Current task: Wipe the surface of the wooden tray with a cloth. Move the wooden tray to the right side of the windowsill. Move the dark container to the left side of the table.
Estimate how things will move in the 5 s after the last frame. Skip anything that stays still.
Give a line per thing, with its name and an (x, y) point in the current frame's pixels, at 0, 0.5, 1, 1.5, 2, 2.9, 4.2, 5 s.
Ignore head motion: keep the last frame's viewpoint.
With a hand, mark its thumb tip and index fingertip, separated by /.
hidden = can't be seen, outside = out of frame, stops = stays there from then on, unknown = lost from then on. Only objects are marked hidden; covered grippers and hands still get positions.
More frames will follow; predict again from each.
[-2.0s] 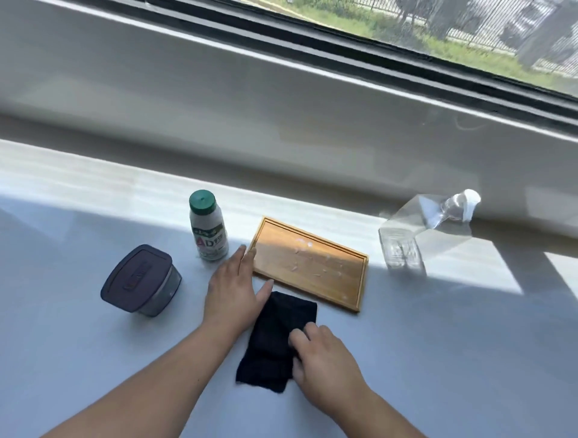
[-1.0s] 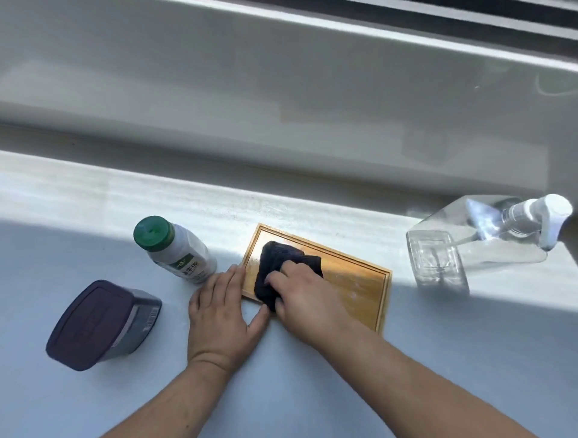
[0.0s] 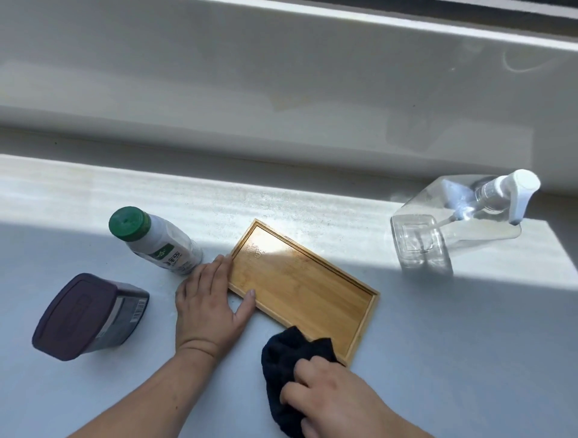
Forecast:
black cloth: (287, 366) (293, 391) stops
wooden tray: (302, 290) (298, 285) (391, 323) (521, 311) (518, 242) (527, 213) stops
dark lidded container: (88, 316) (88, 316) (88, 316) (88, 316) (88, 316) (88, 316) (84, 318) outside
left hand: (248, 290)/(223, 262) (239, 287)/(228, 269) (356, 366)/(348, 350) outside outside (494, 424)/(449, 379) (66, 362)/(15, 295) outside
right hand: (300, 429)/(288, 416) (365, 308)/(364, 310) (563, 363)/(520, 357) outside outside (568, 368)/(555, 338) (130, 318)/(143, 292) outside

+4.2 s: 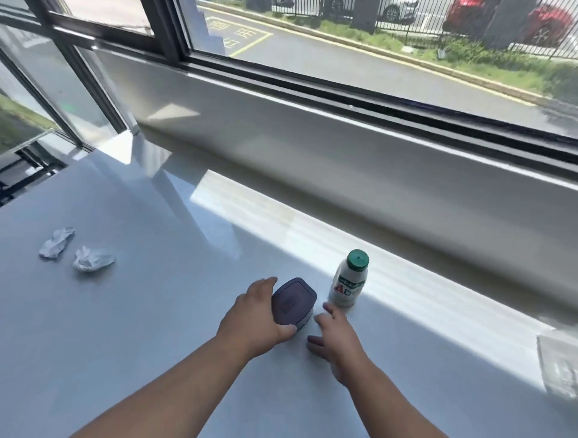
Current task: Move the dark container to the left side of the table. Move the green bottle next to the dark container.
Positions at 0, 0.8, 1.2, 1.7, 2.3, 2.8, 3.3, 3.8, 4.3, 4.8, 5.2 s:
dark lidded container: (294, 304) (24, 327) outside outside hidden hidden hidden hidden outside stops
white bottle with green cap: (349, 280) (349, 280) (349, 280) (349, 280) (349, 280) (349, 280) (350, 277) (267, 252) outside outside outside
left hand: (296, 326)/(273, 274) outside outside outside outside (322, 303)/(313, 255) (361, 287)/(350, 251) (260, 257)/(255, 238) outside outside outside
right hand: (318, 317)/(321, 304) (16, 343)/(37, 320) outside outside (104, 344)/(155, 293) (372, 322)/(398, 299) (351, 296)/(369, 280) (269, 274)/(279, 261) outside outside outside

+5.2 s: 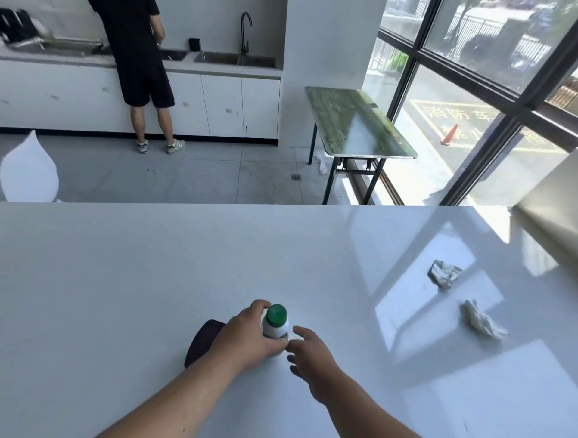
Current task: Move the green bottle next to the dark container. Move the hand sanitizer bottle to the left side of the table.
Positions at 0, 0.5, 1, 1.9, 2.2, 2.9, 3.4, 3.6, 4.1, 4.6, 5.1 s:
clear pump sanitizer bottle: hidden hidden hidden hidden hidden hidden hidden outside outside (412, 419) (354, 316)
left hand: (289, 337)/(273, 306) (509, 367)/(471, 306) unknown
right hand: (287, 352)/(290, 333) (569, 424)/(575, 379) unknown

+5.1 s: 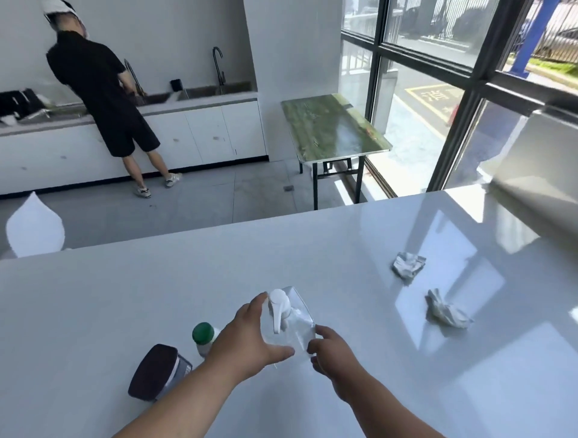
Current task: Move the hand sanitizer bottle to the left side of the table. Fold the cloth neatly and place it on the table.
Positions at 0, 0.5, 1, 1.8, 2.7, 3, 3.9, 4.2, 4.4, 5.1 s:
left hand: (296, 348)/(271, 292) (276, 340)/(265, 285) (310, 338)/(317, 284) unknown
right hand: (312, 356)/(304, 333) (307, 346)/(312, 328) (386, 410)/(432, 371) unknown

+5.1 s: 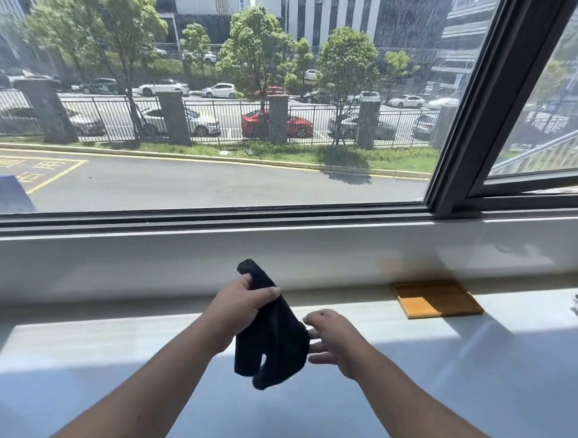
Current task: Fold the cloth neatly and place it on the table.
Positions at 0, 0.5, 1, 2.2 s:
black cloth: (270, 332) (250, 321) (261, 312) (278, 354)
left hand: (281, 292)/(274, 292) (263, 282)/(265, 278) (216, 290)/(222, 291) (278, 304)/(274, 298)
right hand: (305, 323)/(303, 329) (279, 321)/(269, 336) (318, 287)/(307, 292) (271, 321)/(271, 299)

